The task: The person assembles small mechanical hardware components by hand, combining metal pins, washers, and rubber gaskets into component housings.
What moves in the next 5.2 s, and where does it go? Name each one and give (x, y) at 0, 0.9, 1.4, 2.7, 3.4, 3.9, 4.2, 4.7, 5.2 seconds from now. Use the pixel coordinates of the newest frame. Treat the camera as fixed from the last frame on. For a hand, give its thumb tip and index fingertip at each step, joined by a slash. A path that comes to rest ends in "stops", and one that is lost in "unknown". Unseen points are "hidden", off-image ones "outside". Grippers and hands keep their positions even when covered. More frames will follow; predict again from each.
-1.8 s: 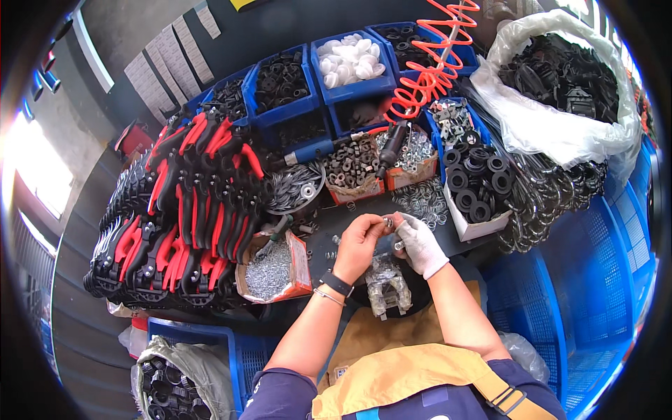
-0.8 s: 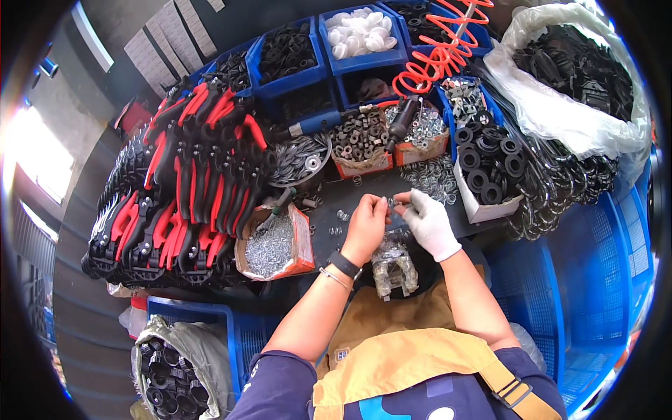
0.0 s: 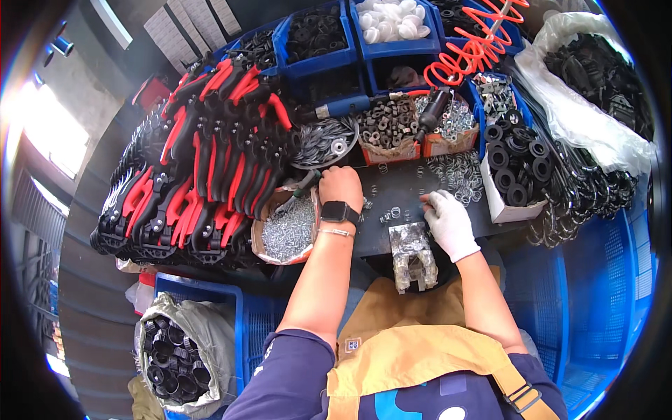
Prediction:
tangled silver springs: hidden (414, 180) (413, 184) (402, 187) (415, 179) (409, 179) (419, 186) (430, 177) (423, 178)
left hand: (345, 177)/(344, 179) (350, 187)/(348, 175) (370, 216)/(363, 195) (394, 175)/(395, 178) (407, 171)/(409, 169) (399, 165)/(405, 177) (414, 173)/(414, 171) (410, 165)/(399, 171) (419, 170)/(419, 182)
right hand: (428, 209)/(425, 201) (400, 223)/(401, 205) (426, 183)/(421, 168) (418, 195)/(409, 193) (415, 181)/(419, 178) (423, 191)/(418, 182) (424, 168)/(418, 177) (428, 182)/(428, 170) (427, 185)/(426, 175)

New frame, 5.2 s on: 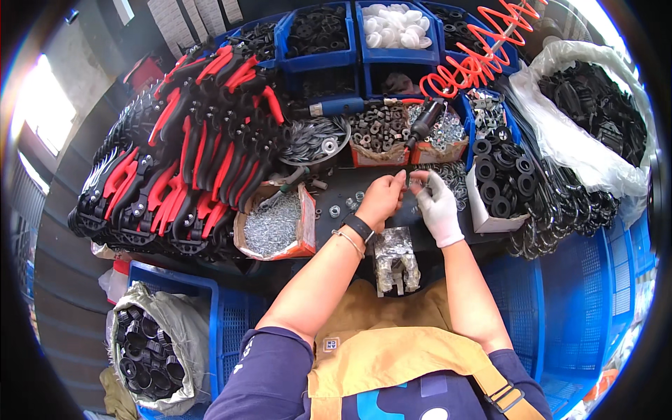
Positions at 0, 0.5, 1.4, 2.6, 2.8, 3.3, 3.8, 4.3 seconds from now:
interlocked silver springs: (335, 211) (335, 211) (335, 211) (335, 211) (335, 211) (344, 206) (353, 200) (388, 203)
left hand: (406, 174)/(405, 186) (397, 183)/(392, 175) (413, 183)/(399, 192) (388, 188)/(389, 167) (418, 185)/(418, 162) (343, 216)/(341, 194) (355, 207)/(354, 192) (387, 207)/(387, 187)
right hand: (413, 189)/(413, 179) (420, 187)/(420, 182) (413, 212)/(408, 207) (416, 212)/(418, 203) (426, 210)/(432, 196) (417, 221)/(415, 210) (412, 221)/(412, 214) (393, 200)/(391, 195)

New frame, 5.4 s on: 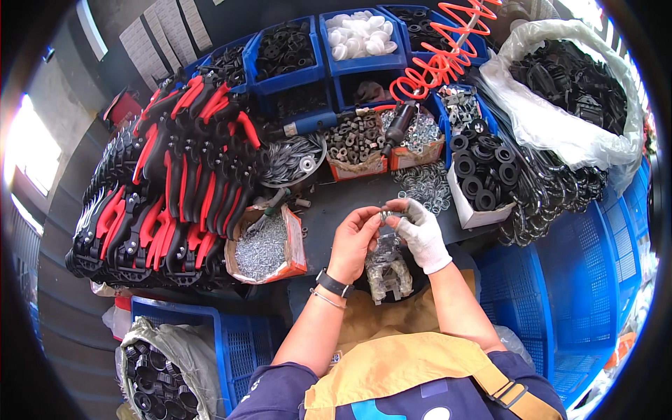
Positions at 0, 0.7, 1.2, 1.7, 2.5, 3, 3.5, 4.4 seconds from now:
interlocked silver springs: (383, 215) (380, 200) (378, 192) (390, 203) hidden hidden hidden hidden
left hand: (377, 217)/(380, 211) (366, 196)/(363, 194) (373, 195)/(367, 192) (382, 213)/(379, 197) (343, 235)/(336, 222) (401, 205)/(396, 186) (359, 172)/(387, 175) (377, 206)/(381, 222)
right hand: (390, 217)/(389, 208) (393, 204)/(390, 199) (391, 193)/(391, 188) (389, 209)/(390, 200) (366, 244)/(366, 231) (421, 226)/(426, 216) (414, 224)/(414, 209) (398, 222)/(397, 208)

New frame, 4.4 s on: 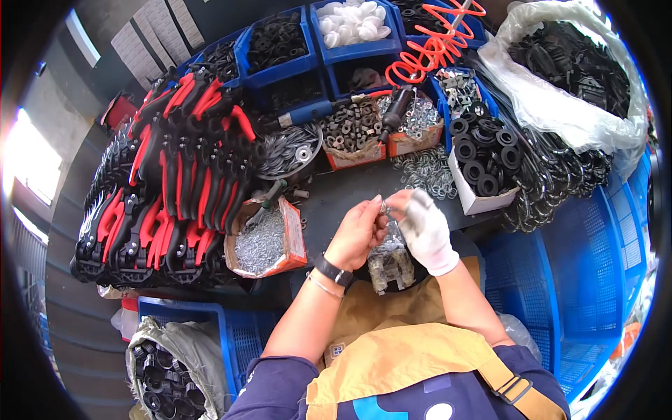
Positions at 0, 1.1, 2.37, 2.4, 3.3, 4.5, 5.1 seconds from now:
left hand: (374, 195)/(379, 211) (382, 220)/(379, 205) (341, 251)/(342, 234) (339, 250)/(339, 232) (296, 110)/(292, 112) (316, 97)/(315, 93) (294, 83)/(296, 87)
right hand: (396, 211)/(394, 197) (398, 170)/(375, 177) (388, 226)/(385, 221) (387, 226)/(385, 221) (391, 233)/(389, 229) (389, 241)/(387, 231) (390, 240)/(387, 230)

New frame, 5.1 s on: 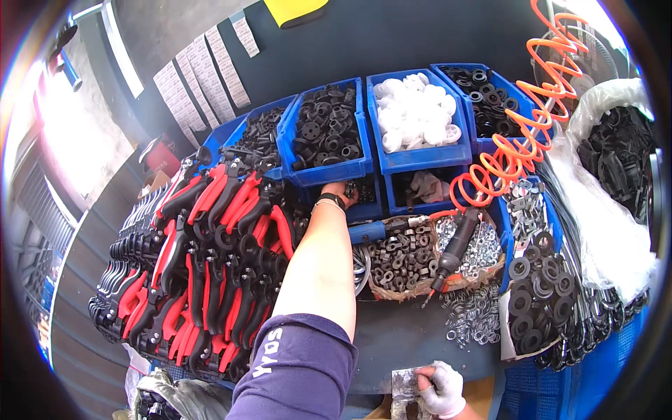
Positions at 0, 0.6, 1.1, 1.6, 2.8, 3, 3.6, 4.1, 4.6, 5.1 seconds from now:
handful of silver springs: (351, 191) (339, 198) (401, 341) (383, 365) stops
small silver coil spring: hidden hidden hidden hidden (427, 333) (431, 336) (463, 328) hidden hidden hidden
tangled silver spring cluster: hidden hidden hidden hidden hidden hidden hidden (382, 366) (384, 360) (416, 357)
left hand: (346, 170)/(347, 175) (338, 180)/(336, 184) (408, 308)/(396, 289) (397, 316)/(398, 300) (417, 336)/(421, 323) (426, 338)/(429, 326) (438, 327)/(439, 323) (369, 317)/(364, 302) (389, 362)/(382, 343) (409, 355)/(411, 336)
right hand: (421, 379)/(421, 372) (419, 371)/(419, 366) (426, 361)/(425, 357) (428, 345)/(424, 331) (438, 326)/(431, 325) (438, 331)/(434, 331) (468, 332)/(469, 326) (457, 342)/(456, 336) (414, 325)/(418, 310) (427, 344)/(423, 336)

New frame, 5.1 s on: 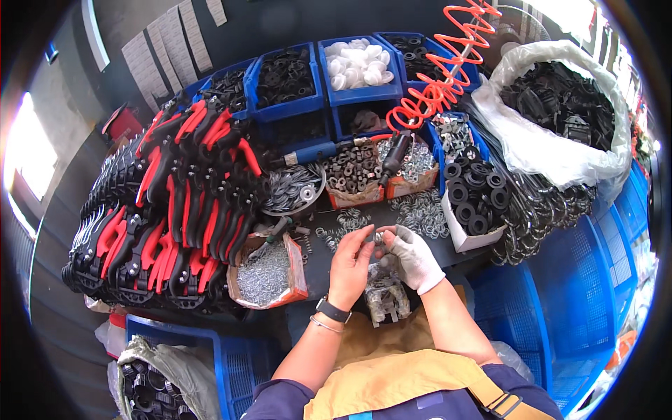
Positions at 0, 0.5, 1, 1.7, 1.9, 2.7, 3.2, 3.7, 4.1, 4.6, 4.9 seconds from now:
tangled silver spring cluster: (378, 238) (386, 247) (383, 249) (389, 242) (393, 239) (414, 227) (420, 229) (425, 224) (425, 189) (418, 228) (412, 239)
left hand: (372, 246)/(370, 227) (381, 247)/(377, 246) (376, 248)/(373, 246) (377, 235)/(380, 244) (385, 237)/(379, 238) (379, 214)/(378, 228) (412, 226)/(416, 219) (385, 217)/(380, 222) (366, 216)/(363, 212) (356, 182)/(353, 169) (351, 190)/(358, 182)
right hand: (386, 234)/(380, 232) (395, 234)/(389, 250) (391, 239)/(388, 254) (396, 251)/(396, 236) (398, 237)/(393, 232) (406, 226)/(406, 222) (423, 219)/(416, 224) (412, 223)/(421, 216) (414, 185)/(422, 180) (411, 227)/(411, 228) (401, 243)/(406, 238)

